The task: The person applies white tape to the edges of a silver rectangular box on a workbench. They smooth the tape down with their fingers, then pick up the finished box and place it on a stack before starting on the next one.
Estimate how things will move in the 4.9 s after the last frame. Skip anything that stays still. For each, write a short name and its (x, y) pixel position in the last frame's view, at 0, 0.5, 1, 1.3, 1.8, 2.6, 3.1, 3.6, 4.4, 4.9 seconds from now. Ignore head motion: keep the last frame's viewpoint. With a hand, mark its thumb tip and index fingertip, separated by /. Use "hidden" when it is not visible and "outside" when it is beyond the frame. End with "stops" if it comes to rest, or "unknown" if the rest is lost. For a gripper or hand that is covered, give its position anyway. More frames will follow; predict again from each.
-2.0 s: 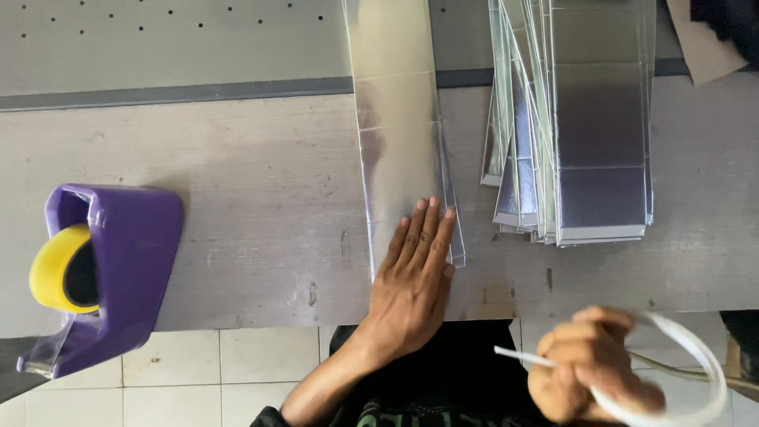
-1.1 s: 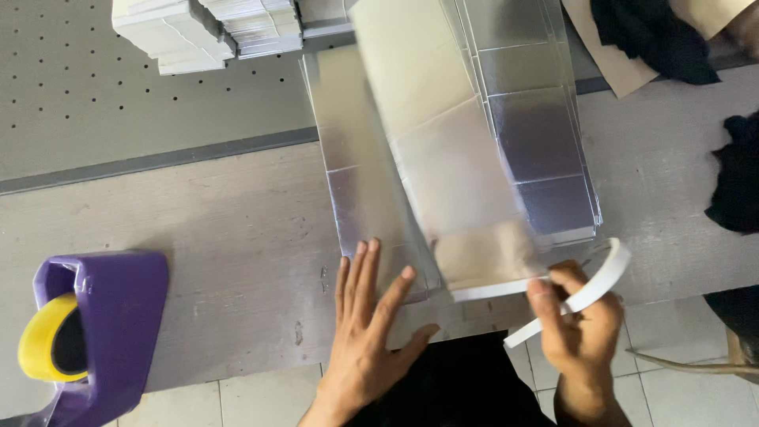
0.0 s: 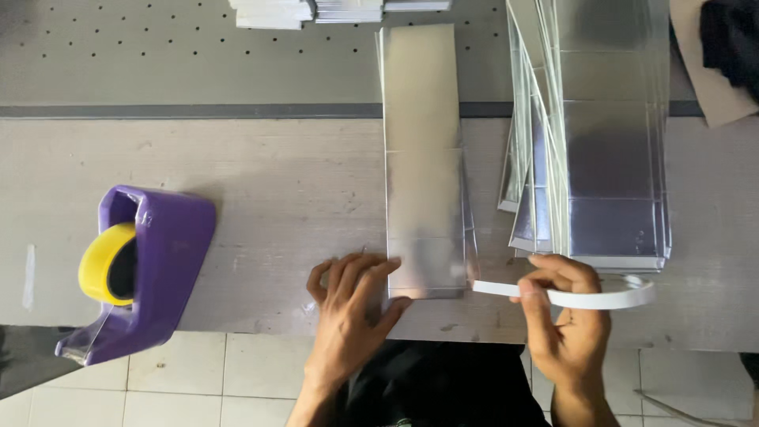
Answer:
white tape roll: (599, 293) (487, 285) (484, 289) (485, 291) (486, 293) (485, 292) (535, 296) stops
left hand: (411, 298)/(398, 263) (411, 305)/(401, 276) (372, 298)/(399, 276) (376, 294)/(399, 276) (379, 291)/(399, 276) (392, 291)/(399, 275) (393, 291)/(401, 275) (393, 292)/(402, 277) (399, 284)/(401, 266) (460, 277)/(469, 230)
right hand: (528, 284)/(538, 260) (432, 285)/(428, 263) (428, 283)/(423, 267) (428, 284)/(425, 268) (429, 284)/(425, 269) (428, 287)/(424, 269) (484, 294)/(502, 260) (463, 288)/(488, 264) (464, 288)/(487, 263) (485, 286)/(490, 265)

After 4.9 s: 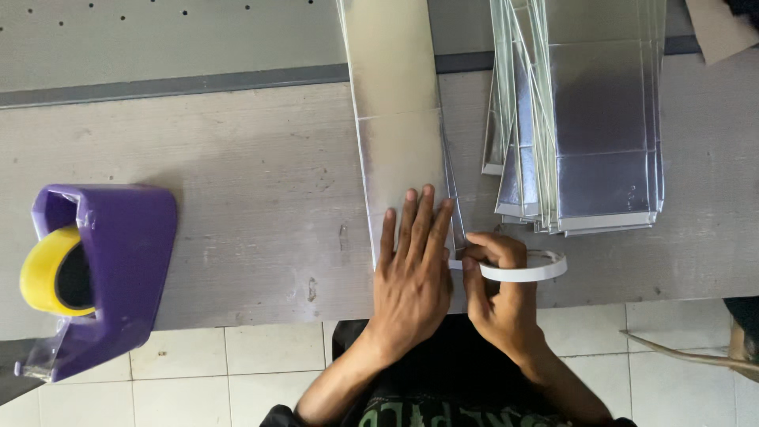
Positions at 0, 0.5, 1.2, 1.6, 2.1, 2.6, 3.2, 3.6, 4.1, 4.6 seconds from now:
white tape roll: (523, 266) (593, 326) (547, 273) (753, 247) outside (457, 267) (453, 328) (486, 292) (471, 278) (470, 276)
flat silver box blank: (398, 123) (398, 123) (440, 148) (607, 88) (609, 76) stops
left hand: (442, 253)/(448, 203) (459, 257)/(451, 205) (490, 331)/(487, 319) (391, 286)/(383, 273) (375, 270)/(371, 248) (349, 275)/(372, 252) (387, 298)/(375, 300) (353, 286)/(348, 263) (352, 280)/(376, 258) (374, 273)/(376, 258)
right hand: (469, 261)/(472, 238) (531, 321)/(553, 330) (502, 304)/(490, 304) (664, 246)/(654, 265) (703, 202)/(718, 187) (399, 271)/(409, 229) (390, 326)/(402, 278) (429, 285)/(450, 249) (411, 268)/(420, 236) (410, 264)/(413, 237)

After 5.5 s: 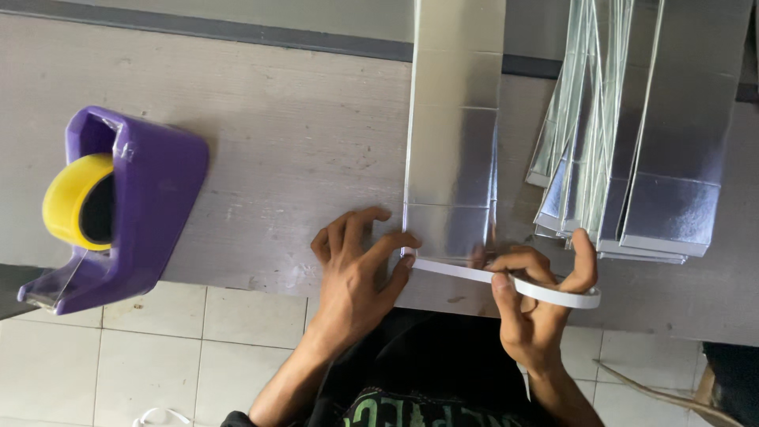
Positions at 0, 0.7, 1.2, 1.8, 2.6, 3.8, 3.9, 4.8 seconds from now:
white tape roll: (555, 291) (553, 286) (551, 285) (550, 287) (604, 375) outside outside (558, 321)
flat silver box blank: (454, 116) (454, 116) (454, 116) (454, 116) (454, 116) (701, 91) (702, 96) (688, 113)
left hand: (408, 258)/(415, 247) (411, 257)/(420, 246) (413, 264)/(420, 245) (397, 267)/(413, 236) (489, 256)/(492, 206) (467, 278)/(475, 267) (459, 272)/(468, 262) (490, 304)/(470, 304)
right hand: (499, 278)/(568, 234) (480, 265)/(531, 233) (478, 262)/(520, 234) (481, 265)/(530, 231) (542, 335)/(535, 345) (734, 264)/(706, 288) (744, 251)/(720, 280) (489, 333)/(489, 273)

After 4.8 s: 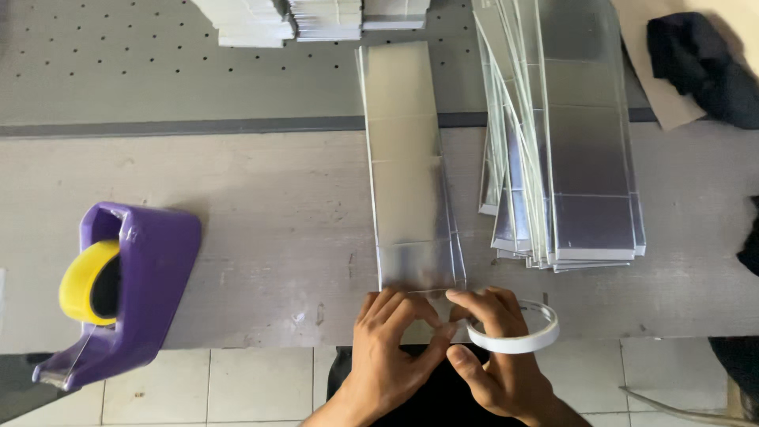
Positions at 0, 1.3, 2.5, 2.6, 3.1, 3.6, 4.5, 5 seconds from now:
white tape roll: (512, 329) (461, 300) (520, 299) (519, 298) (518, 298) (518, 302) (532, 324) (565, 330)
left hand: (452, 322)/(435, 325) (361, 306)/(386, 282) (380, 298)/(395, 284) (381, 298)/(395, 285) (386, 299)/(394, 288) (385, 296)/(386, 281) (452, 285)/(453, 239) (450, 301)/(457, 260)
right hand: (455, 349)/(450, 296) (410, 287)/(413, 254) (468, 291)/(487, 256) (457, 293)/(486, 255) (441, 291)/(479, 256) (443, 294)/(475, 260) (482, 315)/(492, 305) (505, 341)/(504, 332)

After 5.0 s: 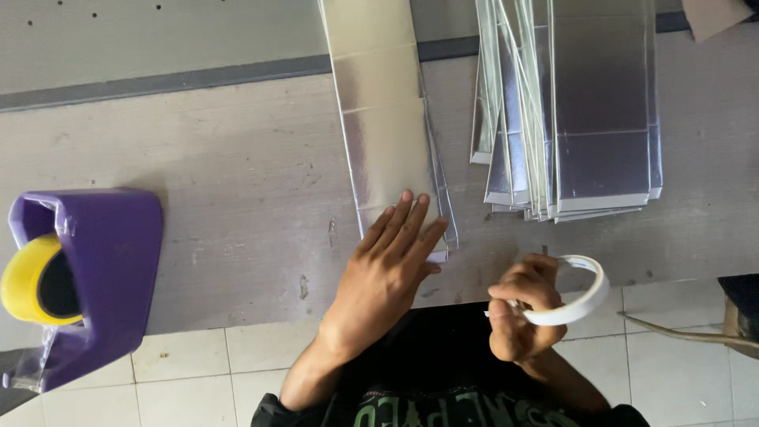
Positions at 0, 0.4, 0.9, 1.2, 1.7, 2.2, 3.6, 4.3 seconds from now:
white tape roll: (565, 292) (519, 267) (568, 267) (724, 225) outside (522, 288) (503, 246) (450, 261)
flat silver box blank: (384, 113) (402, 126) (427, 136) (610, 32) (601, 28) (595, 48) stops
flat silver box blank: hidden hidden (428, 115) (428, 115) (428, 115) (428, 115) (377, 114) (386, 115)
left hand: (438, 265)/(443, 222) (460, 304)/(464, 297) (398, 327)/(391, 307) (353, 296)/(358, 291) (361, 280)/(369, 273) (449, 299)/(433, 299) (389, 269)/(369, 243) (344, 279)/(365, 253)
right hand: (497, 306)/(497, 296) (466, 309)/(455, 279) (507, 290)/(507, 287) (641, 221)/(634, 221) (665, 190)/(679, 183) (454, 324)/(451, 270) (431, 273)/(442, 232) (393, 258)/(384, 231)

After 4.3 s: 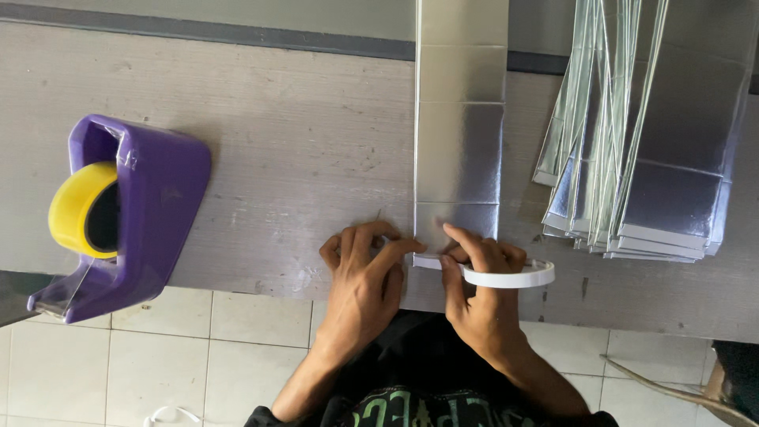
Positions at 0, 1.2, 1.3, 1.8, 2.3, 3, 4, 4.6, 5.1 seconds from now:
white tape roll: (508, 274) (534, 273) (559, 283) (582, 298) (580, 298) (573, 292) (573, 290) (572, 292) (572, 284)
left hand: (391, 270)/(420, 248) (418, 259)/(421, 248) (418, 259)/(421, 248) (419, 261)/(426, 247) (422, 258)/(427, 246) (466, 346)/(467, 339) unknown
right hand: (446, 258)/(446, 230) (470, 268)/(486, 239) (500, 282)/(519, 246) (521, 269)/(560, 254) (492, 261)/(560, 252) (486, 261)/(548, 236) (484, 259)/(541, 234) (484, 260)/(543, 236) (497, 266)/(540, 233)

